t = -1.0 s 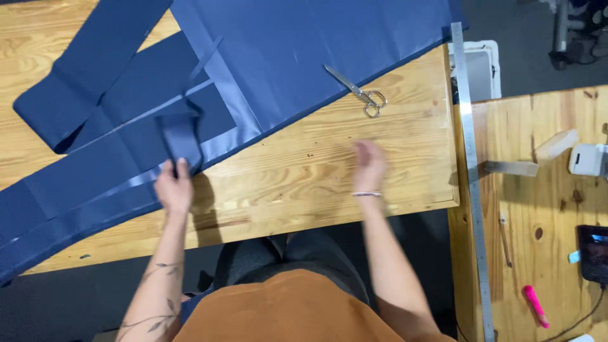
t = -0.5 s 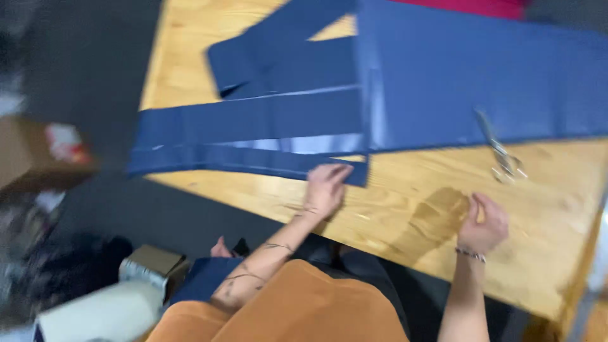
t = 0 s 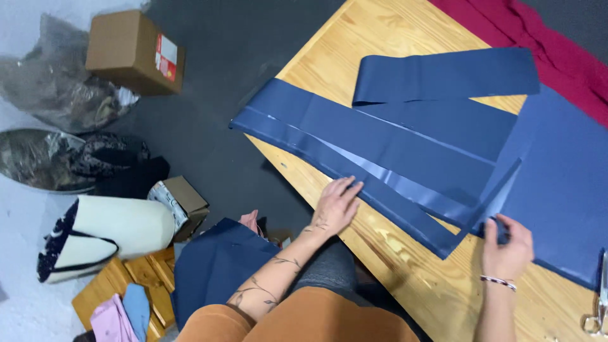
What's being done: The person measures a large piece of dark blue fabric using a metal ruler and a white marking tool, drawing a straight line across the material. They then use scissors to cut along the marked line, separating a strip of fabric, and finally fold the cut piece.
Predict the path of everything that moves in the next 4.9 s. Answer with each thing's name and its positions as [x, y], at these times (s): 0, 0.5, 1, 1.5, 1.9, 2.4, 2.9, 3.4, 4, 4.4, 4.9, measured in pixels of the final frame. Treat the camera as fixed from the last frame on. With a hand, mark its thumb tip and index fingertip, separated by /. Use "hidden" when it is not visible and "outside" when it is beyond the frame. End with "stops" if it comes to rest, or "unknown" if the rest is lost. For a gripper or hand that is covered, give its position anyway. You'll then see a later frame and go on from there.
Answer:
narrow dark blue fabric strip: [342, 176] [337, 170] [334, 170] [324, 157] [319, 153] [317, 153] [317, 151] [333, 166] [357, 178] [363, 180] [326, 157]
wide dark blue fabric strip: [366, 138] [366, 138] [366, 138] [366, 138] [366, 138] [347, 123] [344, 120] [354, 132] [385, 148] [393, 153] [369, 137]
left hand: [359, 202]/[362, 183] [274, 138]/[271, 134] [249, 129]/[238, 138] [240, 117]/[236, 118] [235, 110]/[223, 109] [204, 100]/[220, 107] [219, 91]/[223, 90] [257, 117]/[252, 114] [288, 133]/[262, 124] [292, 135]/[265, 130] [250, 122]/[221, 112]
right hand: [492, 221]/[499, 217] [320, 158]/[319, 154] [295, 144]/[301, 144] [289, 139]/[290, 132] [277, 129]/[285, 126] [285, 139]/[285, 133] [281, 131]/[278, 126] [265, 129]/[272, 120] [301, 147]/[308, 143] [303, 146]/[308, 143] [406, 191]/[415, 189]

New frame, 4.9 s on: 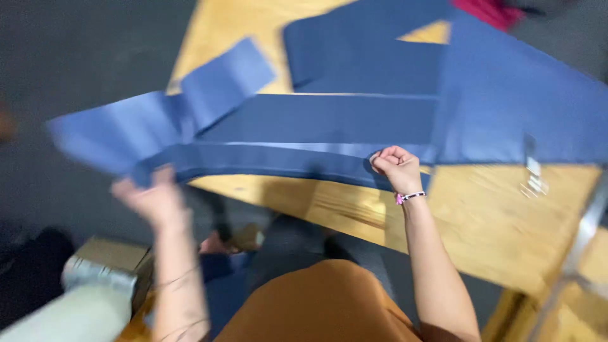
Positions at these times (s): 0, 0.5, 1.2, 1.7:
narrow dark blue fabric strip: [280, 161] [301, 166] stops
left hand: [171, 164]/[124, 171] [222, 132]/[198, 112] [309, 146]/[305, 128] [333, 143]/[304, 104]
right hand: [374, 162]/[381, 157] [503, 230]/[516, 235] [502, 222]/[508, 221] [439, 172]/[448, 167]

